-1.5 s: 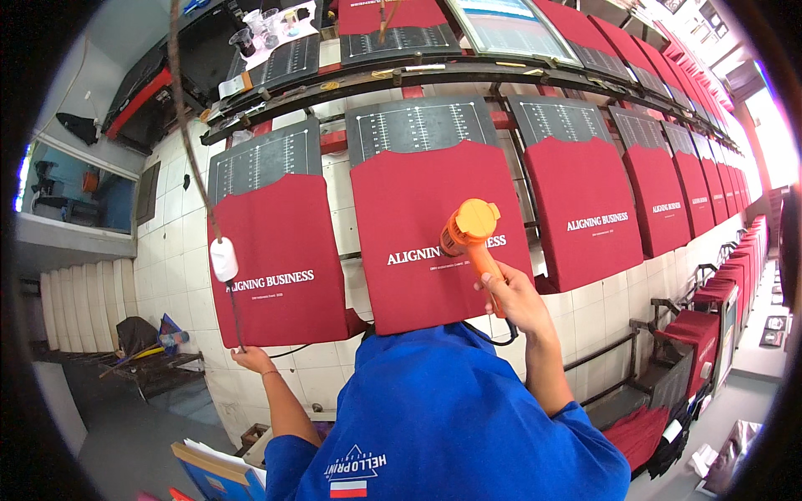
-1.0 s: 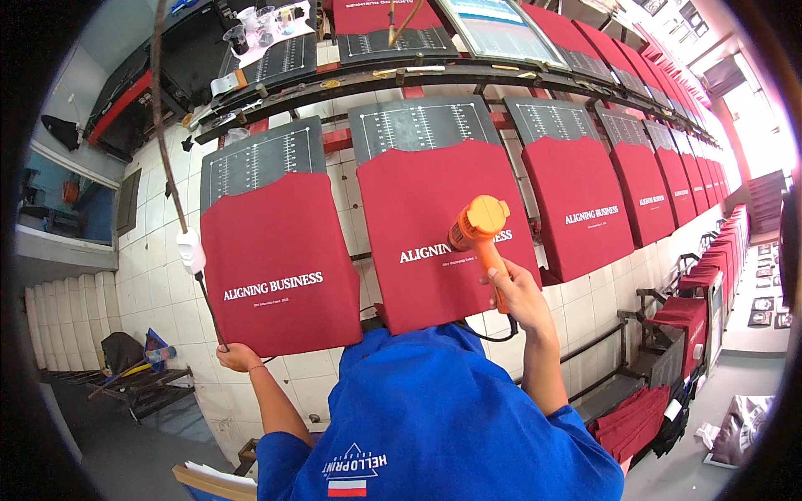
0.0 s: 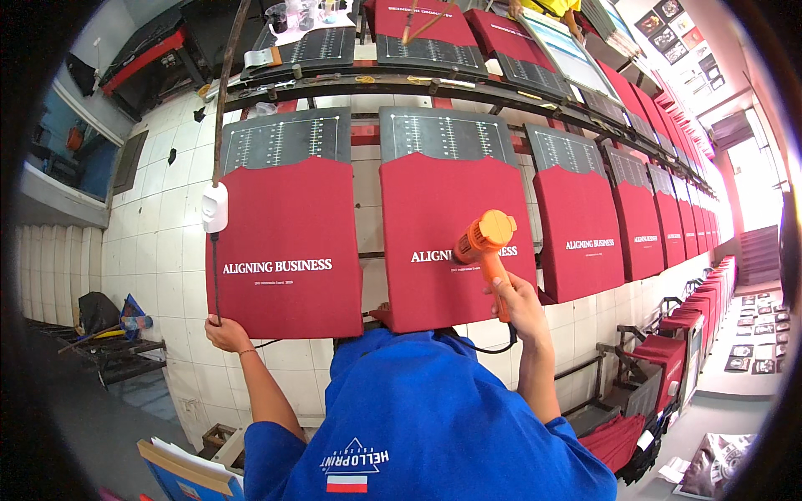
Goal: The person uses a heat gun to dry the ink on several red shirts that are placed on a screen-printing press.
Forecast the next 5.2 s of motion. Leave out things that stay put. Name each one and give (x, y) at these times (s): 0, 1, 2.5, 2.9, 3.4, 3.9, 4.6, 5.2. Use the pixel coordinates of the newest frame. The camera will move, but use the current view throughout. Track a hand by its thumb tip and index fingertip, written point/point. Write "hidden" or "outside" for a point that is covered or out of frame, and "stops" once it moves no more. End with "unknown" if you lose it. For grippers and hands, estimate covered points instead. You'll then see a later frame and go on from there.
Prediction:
orange heat gun: (487, 247) (467, 245) (444, 245) (441, 246) (489, 257) (489, 263) (516, 264) (327, 244)
black power cord: (217, 298) (219, 301) (218, 302) (218, 301) (215, 301) (211, 299) (199, 304) (223, 267)
left hand: (210, 316)/(210, 319) (209, 317)/(210, 319) (209, 317)/(210, 319) (209, 317)/(209, 319) (209, 317)/(209, 319) (208, 316)/(208, 319) (206, 320)/(203, 320) (214, 290)/(215, 288)
right hand: (496, 277)/(487, 276) (477, 276)/(469, 274) (459, 278)/(451, 275) (455, 281)/(446, 275) (496, 290)/(489, 291) (498, 296)/(488, 293) (520, 294)/(511, 289) (330, 294)/(335, 286)

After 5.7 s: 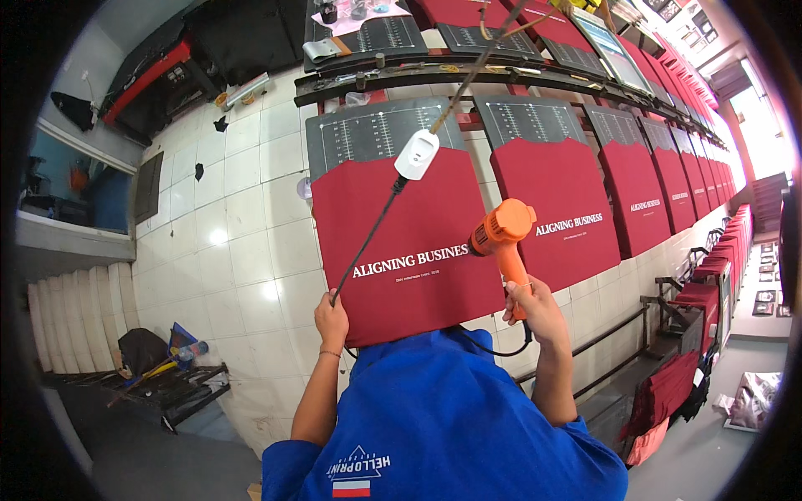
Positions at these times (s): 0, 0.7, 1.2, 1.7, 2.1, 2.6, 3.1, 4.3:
orange heat gun: (505, 239) (508, 237) (502, 242) (490, 243) (486, 240) (475, 243) (464, 243) (438, 249)
black power cord: (351, 268) (347, 261) (353, 286) (356, 297) stops
left hand: (335, 289)/(336, 298) (328, 285)/(333, 290) (335, 304)/(340, 316) (339, 311)/(344, 323) stops
right hand: (509, 283)/(506, 288) (513, 281)/(511, 288) (512, 285)/(511, 292) (504, 285)/(502, 292) (498, 287)/(497, 294) (489, 288)/(489, 295) (482, 289)/(483, 295) (457, 292)/(458, 298)

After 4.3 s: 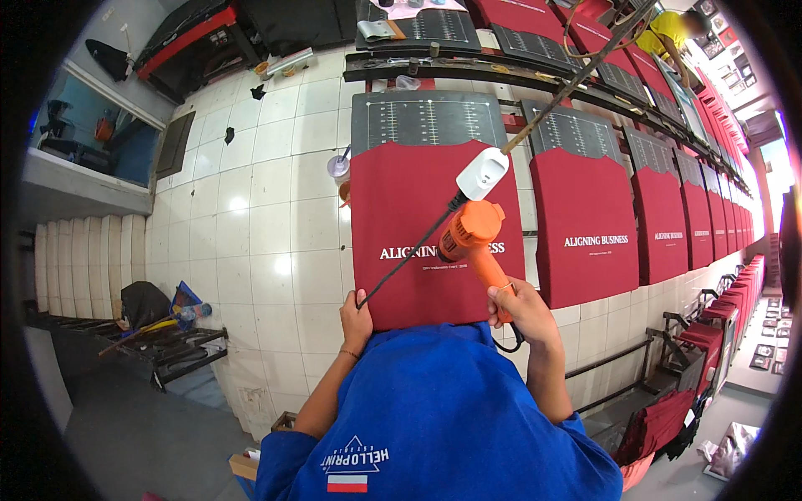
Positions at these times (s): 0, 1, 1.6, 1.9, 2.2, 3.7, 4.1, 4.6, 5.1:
orange heat gun: (475, 242) (462, 241) (450, 241) (443, 239) (439, 238) (414, 241) (402, 241) (393, 242) (407, 245)
black power cord: (382, 283) (375, 229) (352, 253) (348, 256) (351, 254) (348, 256) (347, 256) (347, 255) (347, 249)
left hand: (362, 289)/(362, 303) (350, 243)/(352, 254) (332, 274)/(325, 281) (330, 281)/(324, 288) (331, 281)/(329, 285) (328, 282)/(327, 283) stops
right hand: (488, 288)/(487, 295) (468, 290)/(468, 297) (461, 289)/(461, 296) (455, 288)/(456, 296) (447, 289)/(448, 297) (424, 292)/(428, 299) (415, 291)/(417, 297) (408, 293)/(412, 299) (421, 298)/(426, 305)

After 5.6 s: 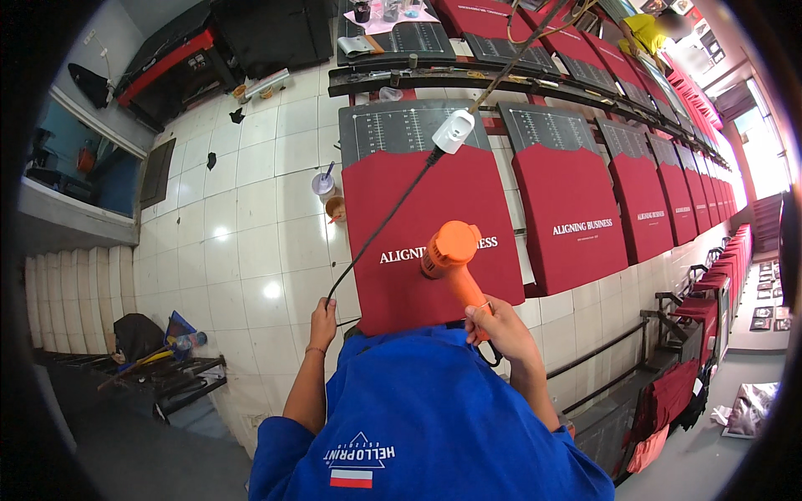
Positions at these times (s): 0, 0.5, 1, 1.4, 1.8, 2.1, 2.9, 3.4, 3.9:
orange heat gun: (454, 259) (499, 254) (452, 257) (463, 245) (490, 256) (608, 271) (721, 323) hidden (710, 93)
black power cord: (348, 269) (349, 273) (346, 260) (340, 252) (348, 273) (456, 273) (726, 231) (730, 181) (674, 104)
left hand: (332, 300)/(331, 306) (334, 306)/(333, 312) (328, 301)/(330, 308) (326, 297)/(329, 306) (340, 328)/(338, 331) (461, 341)/(452, 340) (743, 158)/(741, 179) outside/(641, 4) (603, 181)/(597, 184)
right hand: (468, 306)/(467, 313) (505, 297)/(501, 305) (461, 301)/(458, 310) (466, 296)/(461, 303) (510, 295)/(491, 305) (606, 303)/(593, 297) (717, 336)/(713, 322) (780, 249)/(781, 244) (708, 105)/(705, 96)

